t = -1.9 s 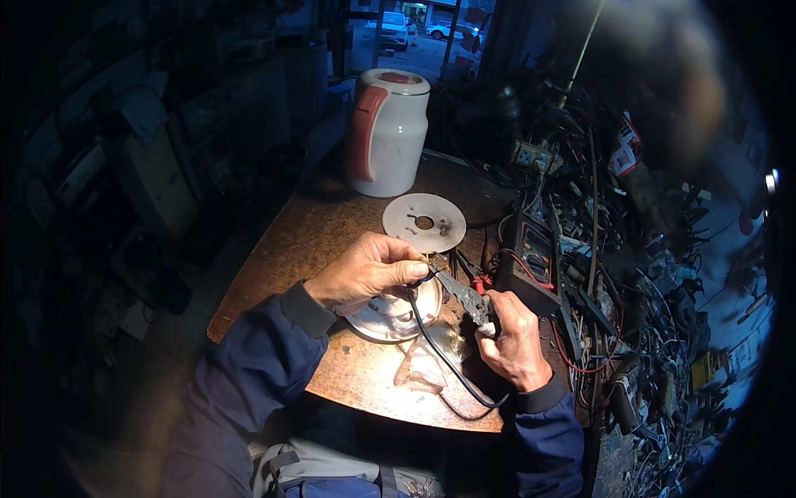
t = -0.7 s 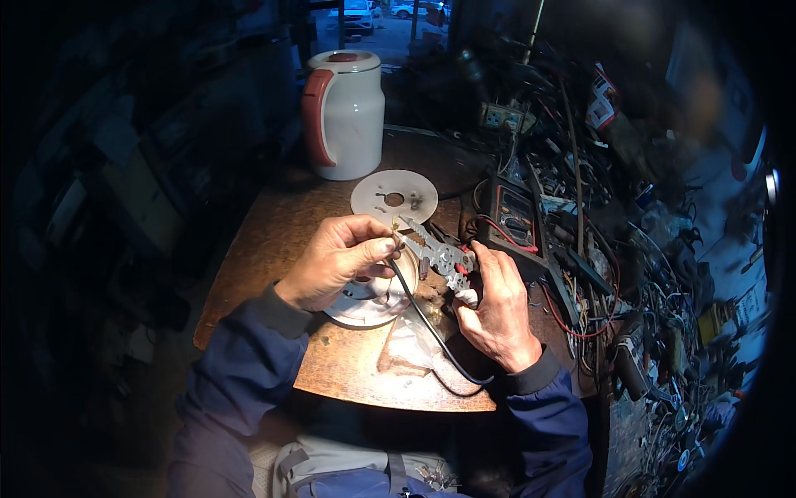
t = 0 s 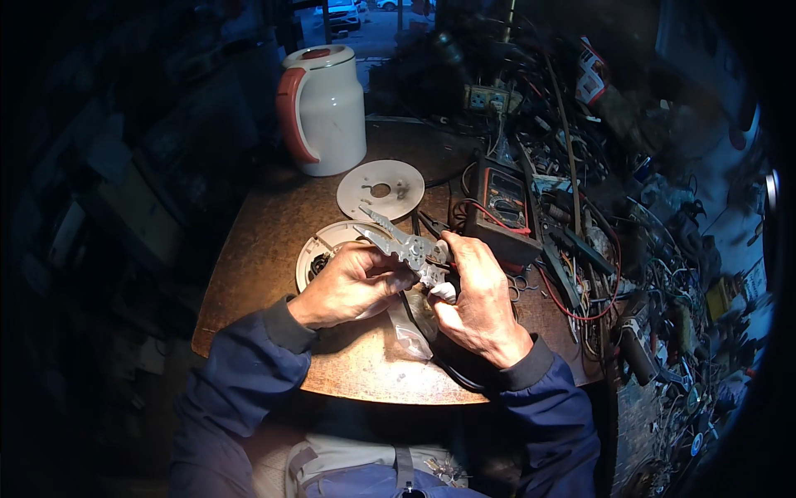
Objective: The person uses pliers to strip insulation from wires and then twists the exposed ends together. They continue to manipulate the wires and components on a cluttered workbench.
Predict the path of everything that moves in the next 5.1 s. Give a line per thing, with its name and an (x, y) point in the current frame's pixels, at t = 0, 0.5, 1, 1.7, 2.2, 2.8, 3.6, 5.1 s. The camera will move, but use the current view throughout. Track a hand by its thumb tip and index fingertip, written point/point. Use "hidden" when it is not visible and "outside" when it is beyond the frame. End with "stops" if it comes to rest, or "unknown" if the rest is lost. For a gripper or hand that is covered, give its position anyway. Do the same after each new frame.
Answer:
metal wire stripper pliers: (417, 254) (408, 263) stops
black power cord: (429, 345) (433, 350) (432, 354) (433, 357) (434, 357) (437, 358) stops
left hand: (407, 286)/(423, 267) (400, 285)/(414, 272) (402, 289)/(417, 281) (404, 284)/(413, 280) (407, 287)/(417, 279) (408, 288)/(418, 278) (401, 304)/(413, 283) (412, 295)/(425, 274)
right hand: (442, 292)/(448, 234) (439, 294)/(443, 236) (432, 294)/(440, 239) (429, 299)/(436, 245) (430, 299)/(435, 248) (432, 296)/(436, 248) (434, 302)/(433, 246) (440, 299)/(437, 253)

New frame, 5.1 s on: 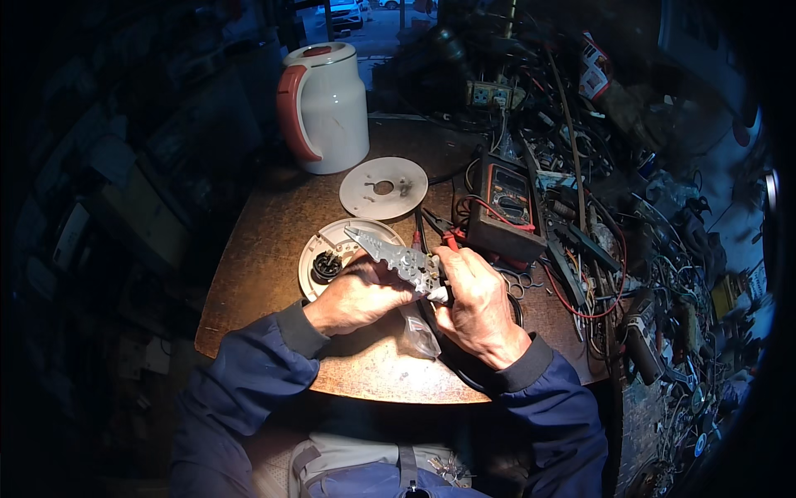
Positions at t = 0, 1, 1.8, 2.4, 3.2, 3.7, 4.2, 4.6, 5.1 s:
metal wire stripper pliers: (409, 264) (410, 259) (410, 258) (450, 230) (452, 226) (423, 247) (413, 253) stops
black power cord: (444, 359) (442, 353) (439, 345) (434, 336) (432, 330) (424, 346) (434, 354) stops
left hand: (415, 293)/(428, 272) (418, 290)/(428, 272) (414, 286)/(426, 273) (403, 269)/(419, 225) (394, 244)/(397, 233) (411, 267)/(423, 251) (412, 278)/(422, 250) (410, 279)/(419, 248) (415, 282)/(424, 258)
right hand: (444, 298)/(440, 250) (442, 293)/(443, 268) (440, 290)/(440, 234) (454, 262)/(463, 224) (460, 270)/(466, 223) (448, 287)/(452, 232) (445, 292)/(445, 239) stops

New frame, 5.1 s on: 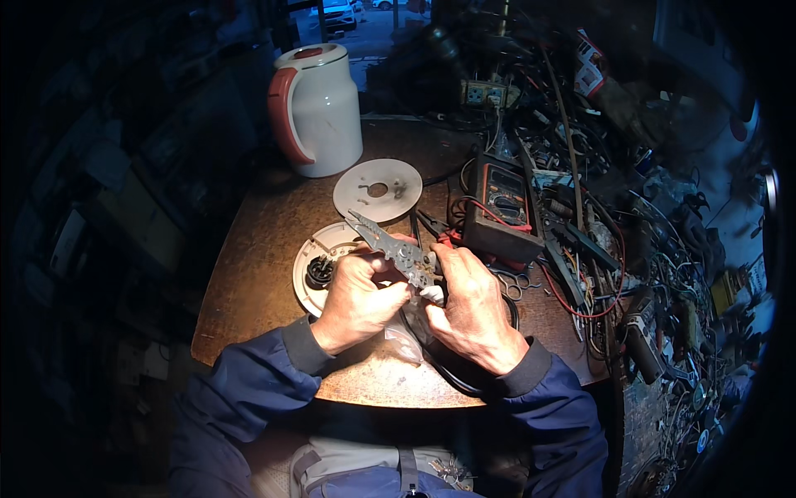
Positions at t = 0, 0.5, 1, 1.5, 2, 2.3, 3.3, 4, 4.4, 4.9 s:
metal wire stripper pliers: (405, 256) (408, 254) (410, 256) (410, 258) (413, 250) (528, 179) hidden (533, 208) stops
black power cord: (430, 356) (431, 355) (431, 356) (435, 358) (430, 342) (427, 332) (440, 313) (428, 302) (422, 305) (405, 313)
round black kettle connector: (318, 271) (318, 271) (318, 271) (318, 271) (318, 271) (318, 271) (318, 271) (318, 271) (322, 268) (314, 233)
left hand: (411, 285)/(420, 261) (413, 288)/(424, 276) (412, 287)/(424, 263) (413, 291)/(424, 267) (413, 279)/(419, 269) (388, 247)/(387, 243) (389, 233)/(388, 210) (314, 211)/(318, 207) (338, 290)/(323, 249) (327, 257)/(340, 212)
right hand: (438, 295)/(439, 245) (439, 294)/(438, 250) (436, 294)/(438, 258) (436, 295)/(442, 270) (443, 289)/(449, 233) (528, 225)/(560, 185) (508, 207)/(519, 181) (395, 230)/(394, 227) (394, 232)/(385, 246) (375, 255)/(365, 239)

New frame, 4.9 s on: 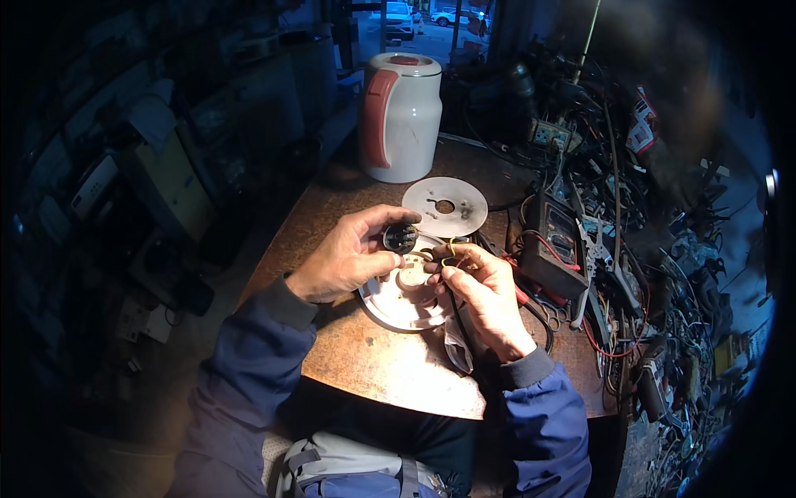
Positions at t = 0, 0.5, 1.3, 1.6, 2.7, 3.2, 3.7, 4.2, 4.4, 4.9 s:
black power cord: (461, 326) (462, 343) (461, 341) (467, 335) (477, 349) (478, 349) (474, 345) (477, 337) (478, 338) (469, 326)
round black kettle connector: (399, 238) (404, 244) (395, 252) (401, 258) (417, 254) (417, 259) (416, 265) (415, 249) stops
left hand: (400, 262)/(417, 222) (420, 266)/(429, 226) (420, 266)/(422, 248) (415, 270)/(426, 243) (418, 280)/(430, 235) (415, 282)/(430, 240) (415, 288)/(429, 246) (419, 274)/(427, 230) (416, 266)/(423, 222) (413, 266)/(421, 229)
right hand: (445, 268)/(435, 252) (430, 286)/(413, 277) (432, 279)/(428, 268) (436, 276)/(429, 270) (441, 276)/(436, 271) (440, 275)/(434, 275) (438, 278)/(431, 279) (445, 270)/(441, 262) (446, 271)/(442, 259) (448, 269)/(445, 254)

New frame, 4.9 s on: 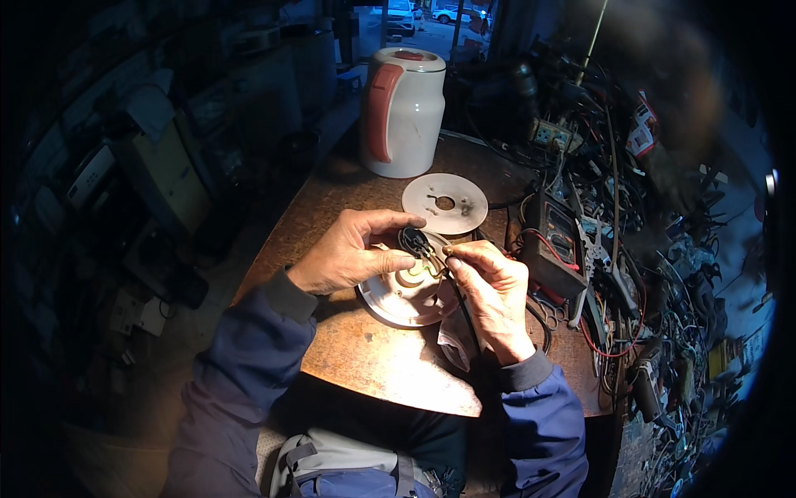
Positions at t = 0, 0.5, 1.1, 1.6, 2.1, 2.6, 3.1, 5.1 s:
black power cord: (469, 322) (468, 324) (470, 328) (469, 290) (468, 288) (469, 285) (470, 284) (464, 292)
left hand: (415, 261)/(423, 224) (418, 256)/(425, 226) (420, 267)/(426, 232) (425, 267)/(429, 232) (424, 268)/(429, 232) (426, 265)/(427, 230) (421, 265)/(428, 228) (425, 276)/(436, 239)
right hand: (449, 265)/(446, 249) (459, 257)/(459, 243) (446, 273)/(454, 265) (452, 275)/(453, 266) (450, 268)/(454, 264) (449, 267)/(453, 261) (445, 269)/(448, 260) (444, 275)/(446, 265)

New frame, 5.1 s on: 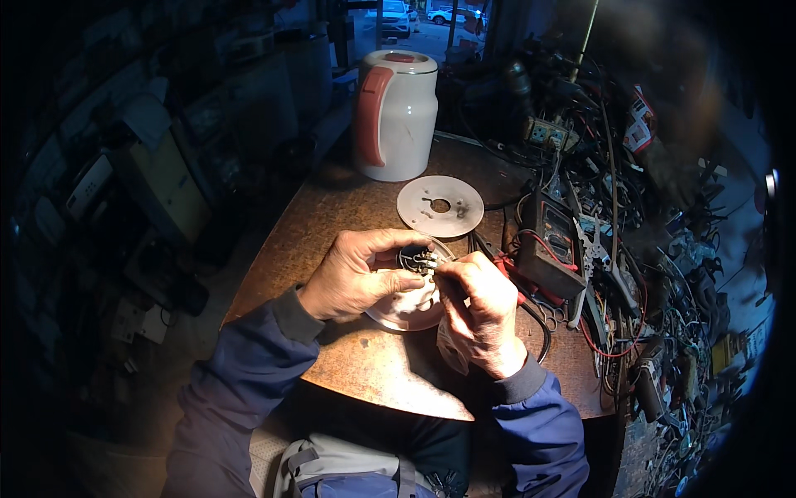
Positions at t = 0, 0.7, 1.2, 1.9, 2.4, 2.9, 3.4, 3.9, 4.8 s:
black power cord: (459, 296) (478, 312) (476, 319) (480, 331) (488, 340) (486, 342) (485, 339) (480, 316) (475, 335)
round black kettle connector: (415, 258) (402, 241) (403, 243) (410, 246) (412, 254) (419, 262) (419, 262) (417, 260) (408, 250)
left hand: (419, 281)/(430, 243) (407, 266)/(419, 218) (408, 269)/(422, 223) (411, 270)/(423, 225) (409, 278)/(427, 237) (417, 287)/(436, 243) (420, 289)/(435, 242) (419, 287)/(435, 243) (411, 264)/(421, 237)
right hand: (439, 279)/(440, 269) (475, 257)/(470, 241) (463, 266)/(459, 244) (460, 261)/(458, 248) (455, 265)/(452, 260) (448, 268)/(441, 257) (457, 259)/(448, 247) (464, 264)/(447, 248) (451, 278)/(457, 264)

